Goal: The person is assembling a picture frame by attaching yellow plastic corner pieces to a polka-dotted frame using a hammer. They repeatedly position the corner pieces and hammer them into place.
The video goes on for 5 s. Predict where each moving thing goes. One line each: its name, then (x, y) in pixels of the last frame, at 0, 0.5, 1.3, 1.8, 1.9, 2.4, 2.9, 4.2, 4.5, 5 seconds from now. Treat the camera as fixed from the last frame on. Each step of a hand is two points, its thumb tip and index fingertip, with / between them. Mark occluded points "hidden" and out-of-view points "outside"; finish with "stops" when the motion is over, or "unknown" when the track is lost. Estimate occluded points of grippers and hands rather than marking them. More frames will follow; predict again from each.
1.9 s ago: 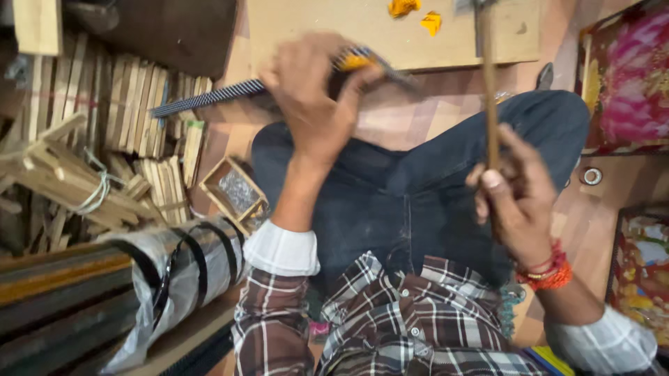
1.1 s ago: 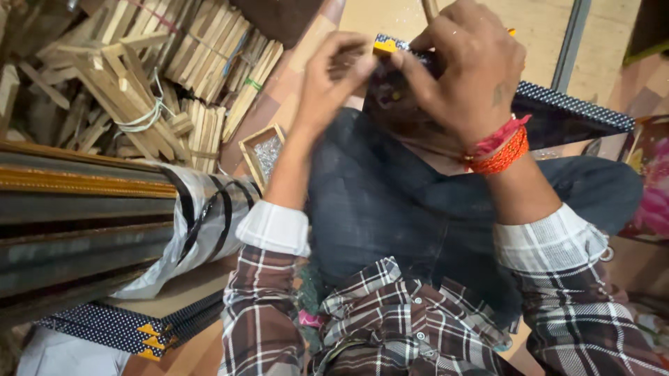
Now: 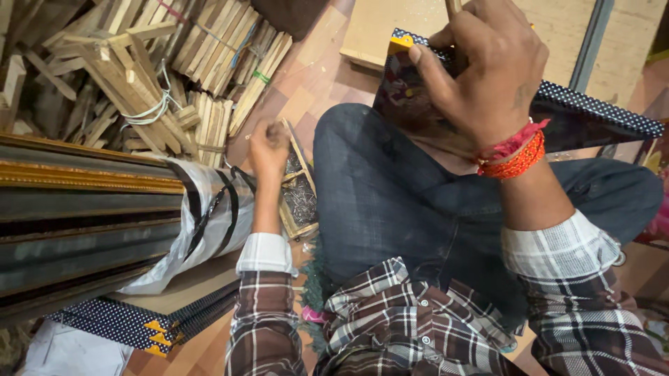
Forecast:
polka-dotted picture frame: (507, 120) (508, 127) (497, 119) (498, 119) (500, 117) (500, 115) (500, 117) (397, 83) (400, 81) (407, 83)
wooden-handled hammer: (455, 8) (445, 15) (488, 99) (491, 95) (523, 82) (494, 107) (585, 97) (460, 247) stops
yellow plastic corner piece: (401, 42) (406, 57) (388, 57) (391, 58) (398, 53) (400, 54) (399, 57) (286, 26) (298, 23) (300, 20)
yellow plastic corner piece: (533, 62) (533, 62) (533, 62) (533, 62) (533, 62) (533, 62) (533, 62) hidden (534, 66) (559, 70)
left hand: (286, 130)/(281, 124) (402, 54)/(403, 44) (402, 60)/(404, 51) (402, 63)/(379, 16) (415, 60)/(401, 22) (421, 67)/(406, 40) (417, 71)/(400, 49) (417, 62)/(422, 32) (520, 110)/(523, 77) (516, 79)/(542, 50)
right hand: (425, 58)/(446, 57) (417, 67)/(436, 63) (556, 187)/(540, 149) (560, 192)/(539, 145) (580, 184)/(576, 139) (554, 195)/(538, 153) (573, 184)/(579, 139) (504, 68)/(511, 60) (546, 54)/(548, 47) (546, 78)/(567, 68)

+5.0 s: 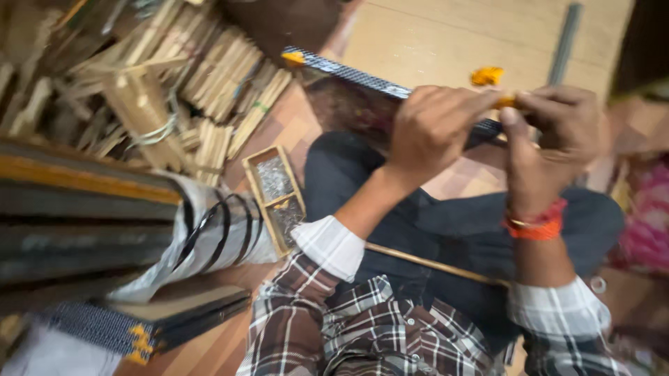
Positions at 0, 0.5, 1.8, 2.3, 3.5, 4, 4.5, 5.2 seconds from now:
polka-dotted picture frame: (387, 113) (377, 109) (386, 103) (380, 99) (372, 93) stops
wooden-handled hammer: (434, 265) (434, 265) (434, 265) (434, 265) (434, 265) (507, 229) (583, 199) (526, 186)
yellow plastic corner piece: (294, 57) (290, 59) (298, 35) (298, 34) (294, 40) (297, 34) (288, 40) (293, 29)
yellow plastic corner piece: (506, 101) (487, 112) (472, 121) (476, 121) (452, 138) (459, 131) (457, 136) (455, 125)
left hand: (480, 111)/(499, 87) (468, 115)/(493, 94) (349, 109)/(352, 95) (280, 171)/(280, 166) (447, 131)/(456, 123) (462, 125)/(465, 114) (458, 129)/(462, 119) (456, 131)/(469, 85)
right hand: (506, 111)/(522, 103) (490, 117)/(503, 111) (483, 130)/(494, 126) (486, 130)/(500, 121) (448, 175)/(461, 156) (506, 264)/(515, 235) (577, 252)/(597, 221) (580, 255)/(604, 223)

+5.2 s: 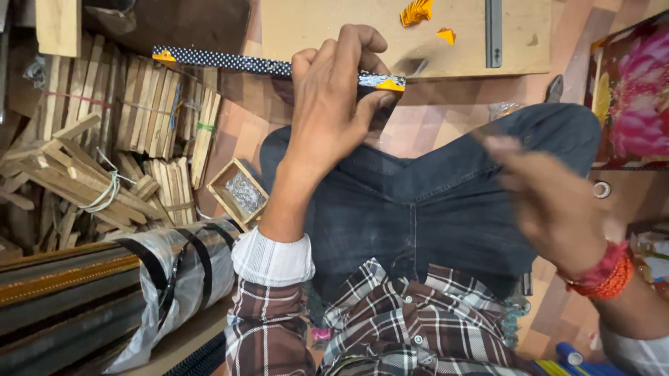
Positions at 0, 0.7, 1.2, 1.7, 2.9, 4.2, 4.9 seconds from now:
polka-dotted picture frame: (278, 84) (279, 84) (279, 87) (279, 87) (401, 99) (405, 105) (403, 108)
wooden-handled hammer: (476, 131) (474, 105) (468, 106) (480, 129) (342, 51) (286, 60) (300, 66)
yellow plastic corner piece: (390, 86) (391, 87) (393, 85) (395, 85) hidden (282, 98) (288, 96)
left hand: (387, 95)/(375, 45) (392, 96)/(377, 46) (396, 94)/(384, 43) (416, 98)/(389, 76) (287, 85)/(284, 86) (253, 187)/(252, 183) (258, 140)/(241, 131)
right hand: (557, 181)/(568, 144) (533, 176)/(521, 138) (523, 171)/(507, 126) (521, 191)/(515, 153) (355, 119)/(355, 94) (298, 103)/(306, 95) (305, 100)/(314, 92)

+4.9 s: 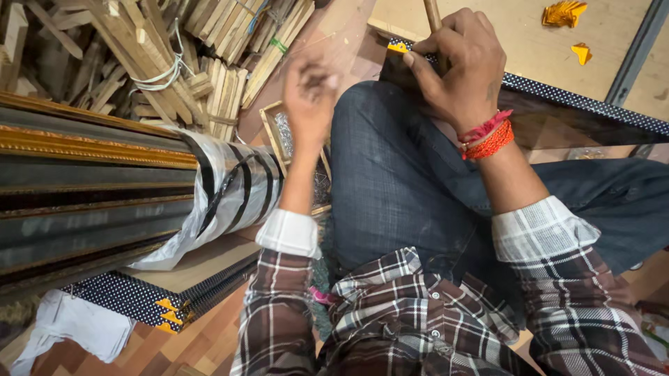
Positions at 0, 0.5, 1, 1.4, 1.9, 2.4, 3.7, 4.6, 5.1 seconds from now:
polka-dotted picture frame: (517, 110) (522, 112) (522, 111) (524, 112) (523, 109) (517, 112) (428, 69) stops
wooden-handled hammer: (433, 19) (438, 24) (460, 95) (469, 96) (458, 91) (524, 81) (482, 220) stops
yellow plastic corner piece: (397, 47) (393, 52) (389, 51) (389, 50) (398, 49) (398, 48) outside outside (321, 0)
yellow plastic corner piece: (581, 52) (581, 52) (581, 52) (581, 52) (581, 52) (581, 52) (574, 57) (560, 85) (552, 87)
left hand: (333, 82)/(318, 65) (398, 52)/(397, 45) (400, 50)/(399, 44) (401, 48)/(396, 33) (411, 57)/(406, 38) (412, 59)/(404, 40) (497, 102)/(503, 80) (537, 93)/(570, 64) (534, 93)/(564, 69)
right hand: (413, 60)/(428, 55) (423, 62)/(431, 34) (502, 165)/(493, 128) (512, 168)/(505, 131) (520, 167)/(504, 127) (529, 166)/(524, 126) (557, 45)/(572, 43) (555, 96)/(574, 84) (551, 93)/(563, 87)

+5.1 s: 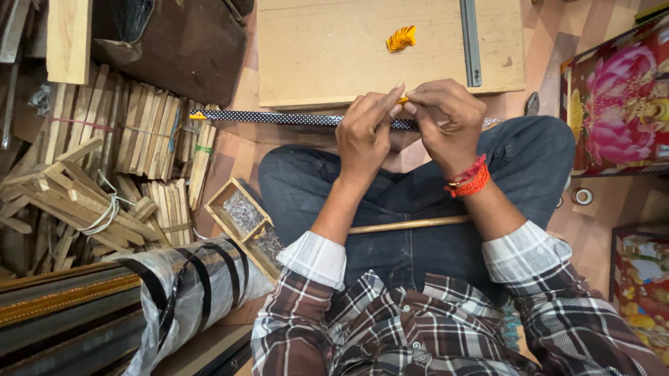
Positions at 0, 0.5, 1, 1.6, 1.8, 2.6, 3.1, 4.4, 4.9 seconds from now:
polka-dotted picture frame: (308, 125) (306, 123) (311, 119) (314, 119) (313, 116) (299, 109) (296, 114) (291, 120) (288, 122)
wooden-handled hammer: (408, 223) (408, 223) (408, 223) (408, 223) (408, 223) (408, 223) (408, 223) (419, 213) (461, 143)
yellow plastic corner piece: (198, 115) (198, 106) (200, 91) (201, 86) (198, 82) (182, 74) (178, 84) (181, 106) (178, 109)
yellow plastic corner piece: (402, 100) (410, 104) (408, 109) (422, 118) (418, 115) (403, 99) (399, 110) (401, 120) (401, 121)
left hand: (398, 107)/(402, 84) (390, 116)/(406, 90) (387, 115)/(407, 96) (287, 134)/(283, 118) (231, 184)/(225, 193) (252, 206)/(249, 204) (237, 198)/(234, 197) (392, 125)/(394, 114) (394, 120)/(390, 115)
right hand: (411, 102)/(414, 96) (415, 111)/(421, 95) (413, 110)/(418, 103) (431, 123)/(435, 116) (426, 123)/(431, 118) (414, 104)/(416, 99) (408, 114)/(413, 111) (468, 242)/(448, 216) (512, 205)/(492, 173)

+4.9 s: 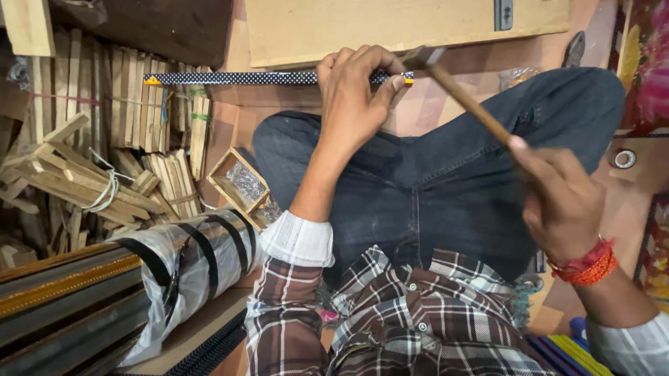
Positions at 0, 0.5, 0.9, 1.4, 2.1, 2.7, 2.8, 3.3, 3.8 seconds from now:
polka-dotted picture frame: (278, 88) (277, 89) (278, 85) (279, 86) (277, 87) (279, 86) (278, 88) (428, 61) (431, 84)
wooden-handled hammer: (476, 110) (472, 109) (479, 97) (475, 106) (465, 117) (472, 121) (466, 128) (548, 69) (368, 100)
yellow plastic corner piece: (409, 80) (406, 75) (404, 68) (403, 70) (405, 71) (403, 68) (403, 70) (275, 42) (310, 64)
left hand: (400, 80)/(396, 73) (401, 75)/(385, 41) (406, 73)/(393, 29) (405, 73)/(390, 31) (405, 79)/(392, 33) (412, 79)/(402, 58) (414, 78)/(401, 58) (293, 51)/(288, 32) (321, 70)/(316, 45)
right hand: (535, 176)/(513, 141) (528, 178)/(507, 145) (529, 167)/(520, 139) (523, 173)/(520, 145) (515, 177)/(497, 143) (494, 187)/(497, 155) (486, 188)/(491, 155) (551, 170)/(588, 109) (471, 153)/(442, 115)

